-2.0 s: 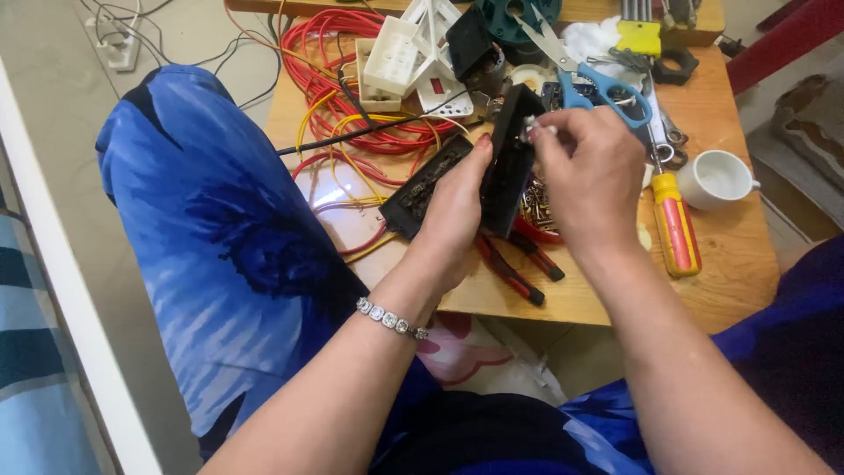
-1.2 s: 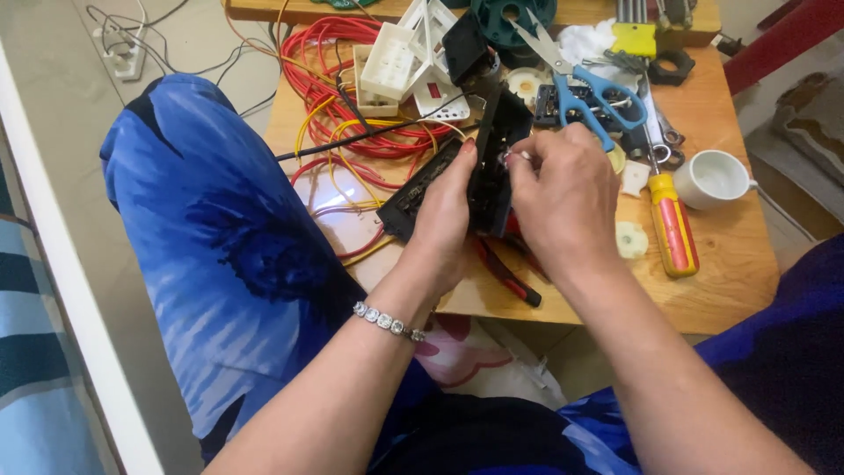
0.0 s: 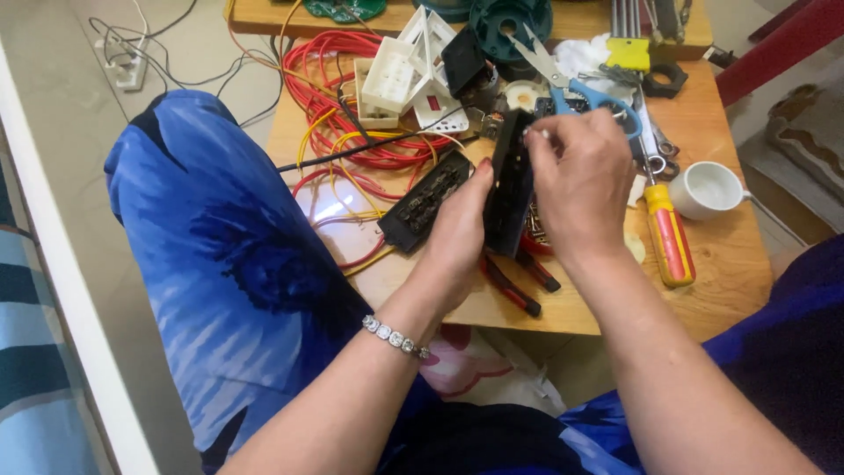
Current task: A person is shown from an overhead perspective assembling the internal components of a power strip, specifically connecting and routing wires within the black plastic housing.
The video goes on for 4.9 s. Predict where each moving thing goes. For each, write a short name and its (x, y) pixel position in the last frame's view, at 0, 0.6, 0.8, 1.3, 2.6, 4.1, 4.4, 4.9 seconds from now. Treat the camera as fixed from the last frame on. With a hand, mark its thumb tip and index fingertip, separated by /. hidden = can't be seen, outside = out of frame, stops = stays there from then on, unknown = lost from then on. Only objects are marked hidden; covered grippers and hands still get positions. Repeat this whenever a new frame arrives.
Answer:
black plastic power strip cover: (510, 182) (515, 197) (513, 186) (516, 183) (519, 201) (507, 173) (511, 174) (523, 184)
small dirty white cotton wad: (530, 135) (523, 140) (530, 140) (530, 140) (530, 142) (542, 119) (527, 123) (540, 128)
left hand: (490, 161)/(507, 168) (497, 172)/(521, 178) (488, 164)/(514, 168) (492, 164)/(510, 166) (501, 181)/(522, 187) (478, 163)/(512, 162) (481, 162)/(513, 163) (500, 168)/(520, 171)
right hand: (541, 133)/(538, 129) (528, 145)/(527, 134) (549, 143)/(548, 140) (550, 141)/(542, 131) (540, 146)/(534, 146) (556, 133)/(570, 108) (545, 133)/(539, 122) (548, 136)/(545, 135)

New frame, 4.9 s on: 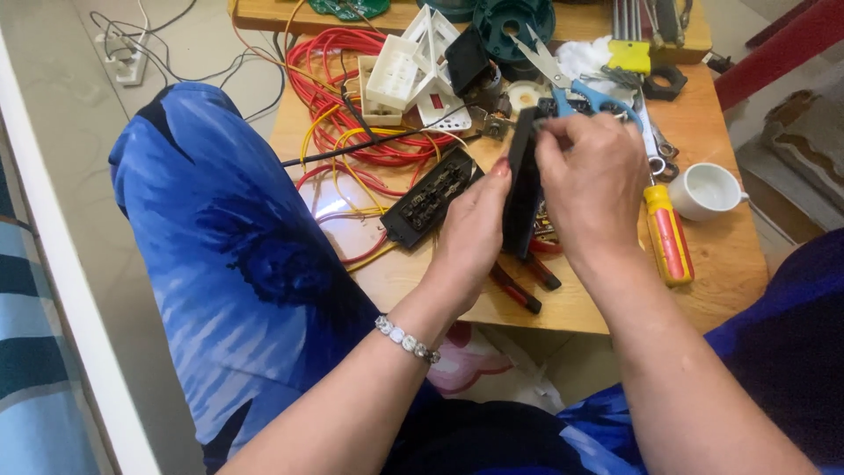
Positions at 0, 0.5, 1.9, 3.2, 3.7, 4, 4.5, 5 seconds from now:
black plastic power strip cover: (524, 182) (528, 180) (522, 169) (494, 155) (490, 159) (491, 159) (498, 166) (489, 158)
small dirty white cotton wad: (541, 127) (549, 144) (543, 150) (498, 175) (502, 159) (522, 131) (515, 130) (494, 165)
left hand: (501, 165)/(520, 169) (503, 167)/(524, 158) (501, 160)/(519, 145) (470, 145)/(488, 126) (464, 151)/(487, 156) (459, 149)/(482, 148) (471, 154)/(493, 146) (466, 150)/(485, 137)
right hand: (549, 135)/(546, 134) (571, 150)/(561, 148) (558, 157)/(553, 155) (512, 183)/(507, 179) (506, 163)/(511, 162) (539, 134)/(533, 121) (528, 141)/(516, 124) (504, 170)/(501, 166)

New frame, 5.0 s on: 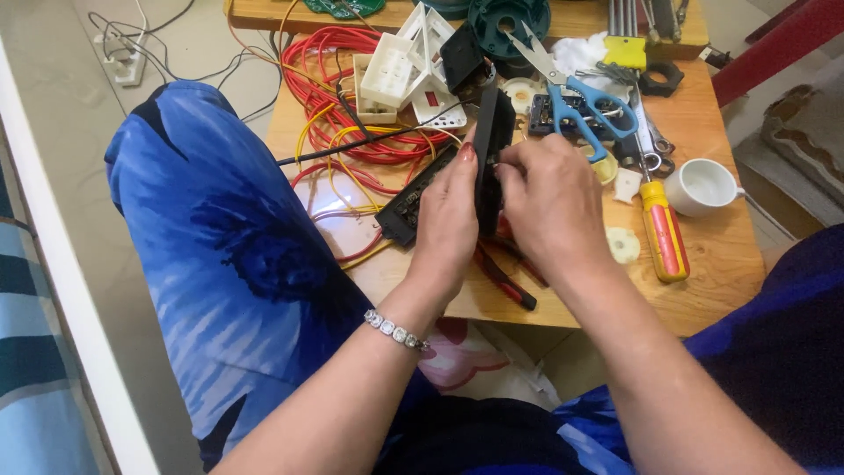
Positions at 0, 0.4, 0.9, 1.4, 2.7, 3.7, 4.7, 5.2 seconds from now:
black plastic power strip cover: (491, 156) (512, 172) (531, 163) (517, 147) (463, 140) (458, 121) (450, 128) (451, 126)
small dirty white cotton wad: (496, 162) (529, 133) hidden hidden (467, 182) (459, 195) stops
left hand: (467, 147)/(487, 135) (493, 154)/(512, 154) (512, 172)/(519, 136) (496, 155)/(502, 114) (430, 126)/(457, 123) (419, 109)/(458, 106) (406, 109)/(460, 117) (415, 115)/(445, 106)
right hand: (506, 168)/(503, 164) (541, 134)/(547, 129) (557, 145)/(545, 148) (530, 183)/(520, 179) (479, 191)/(473, 187) (470, 203)/(463, 197) stops

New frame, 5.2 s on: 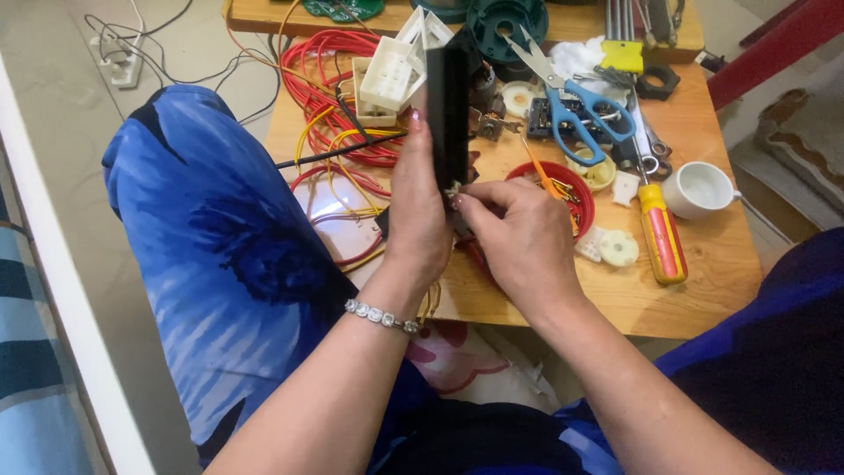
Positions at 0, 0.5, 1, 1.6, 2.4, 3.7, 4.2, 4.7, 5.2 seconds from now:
black plastic power strip cover: (448, 125) (456, 121) (459, 136) (459, 138) (435, 137) (469, 130) (438, 122) (443, 132) (443, 129)
small dirty white cotton wad: (452, 193) (450, 194) (453, 208) (455, 208) (479, 188) (456, 205) (488, 180) (470, 180) (470, 183)
left hand: (412, 114)/(442, 105) (417, 108)/(460, 121) (420, 130)/(449, 124) (424, 129)/(453, 119) (382, 126)/(445, 117) (432, 118)/(472, 138) (393, 102)/(446, 108) (402, 113)/(448, 110) (409, 115)/(458, 119)
right hand: (462, 202)/(461, 197) (455, 203)/(454, 199) (459, 214)/(453, 207) (458, 216)/(452, 213) (490, 190)/(499, 166) (463, 211)/(464, 207) (497, 186)/(492, 181) (471, 182)/(478, 184) (477, 194)/(483, 192)

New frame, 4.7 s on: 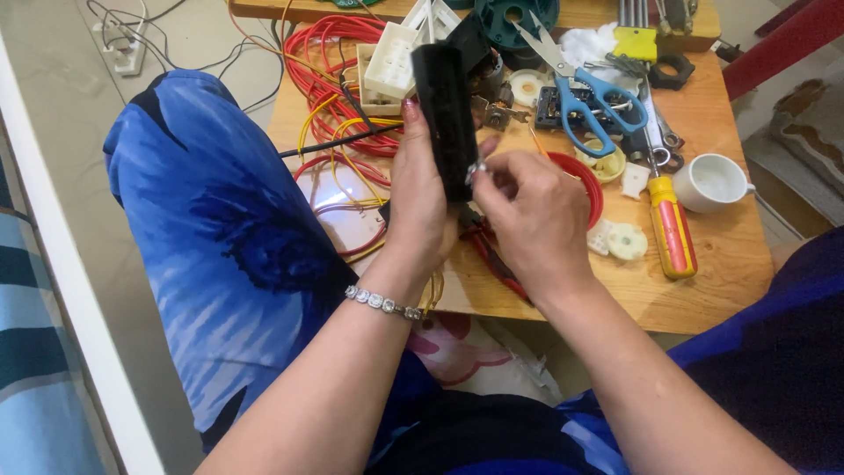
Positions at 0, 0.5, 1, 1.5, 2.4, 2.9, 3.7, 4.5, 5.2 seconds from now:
black plastic power strip cover: (446, 123) (446, 120) (449, 122) (467, 138) (463, 131) (465, 142) (425, 139) (483, 189) (486, 187)
small dirty white cotton wad: (473, 172) (473, 175) (468, 161) (475, 161) (468, 167) (548, 111) (448, 177) (491, 125) (505, 122)
left hand: (404, 102)/(451, 101) (411, 105)/(461, 109) (411, 104)/(462, 112) (432, 118)/(471, 145) (430, 113)/(470, 140) (424, 121)/(477, 121) (411, 130)/(421, 102) (471, 170)/(480, 154) (476, 168)/(484, 157)
right hand: (474, 174)/(481, 176) (480, 186)/(486, 184) (480, 183)/(472, 171) (479, 167)/(482, 152) (475, 178)/(478, 174) (556, 112)/(553, 99) (467, 193)/(456, 173) (511, 132)/(501, 122) (526, 137)/(519, 122)

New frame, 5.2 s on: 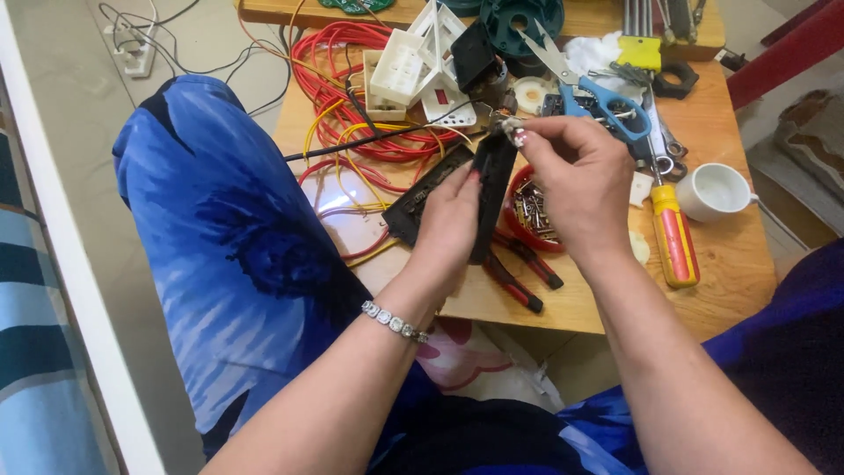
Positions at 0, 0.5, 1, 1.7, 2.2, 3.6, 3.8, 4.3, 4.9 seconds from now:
black plastic power strip cover: (492, 193) (471, 185) (463, 177) (488, 202) (475, 180) (474, 186) (489, 198) (494, 203) (464, 176)
small dirty white cotton wad: (512, 129) (475, 168) (459, 190) (507, 144) (509, 137) (489, 165) (517, 141) (517, 144) (470, 159)
left hand: (482, 174)/(490, 163) (457, 175)/(462, 161) (449, 166)/(452, 154) (474, 183)/(480, 170) (455, 165)/(464, 155) (458, 170)/(464, 156) (469, 181)/(476, 165) (475, 185)/(481, 172) (455, 170)/(462, 151)
right hand: (532, 144)/(525, 129) (497, 176)/(485, 167) (471, 204)/(463, 190) (522, 157)/(512, 149) (520, 143)/(526, 128) (499, 168)/(494, 159) (527, 146)/(523, 139) (528, 146)/(524, 141) (483, 163)/(474, 158)

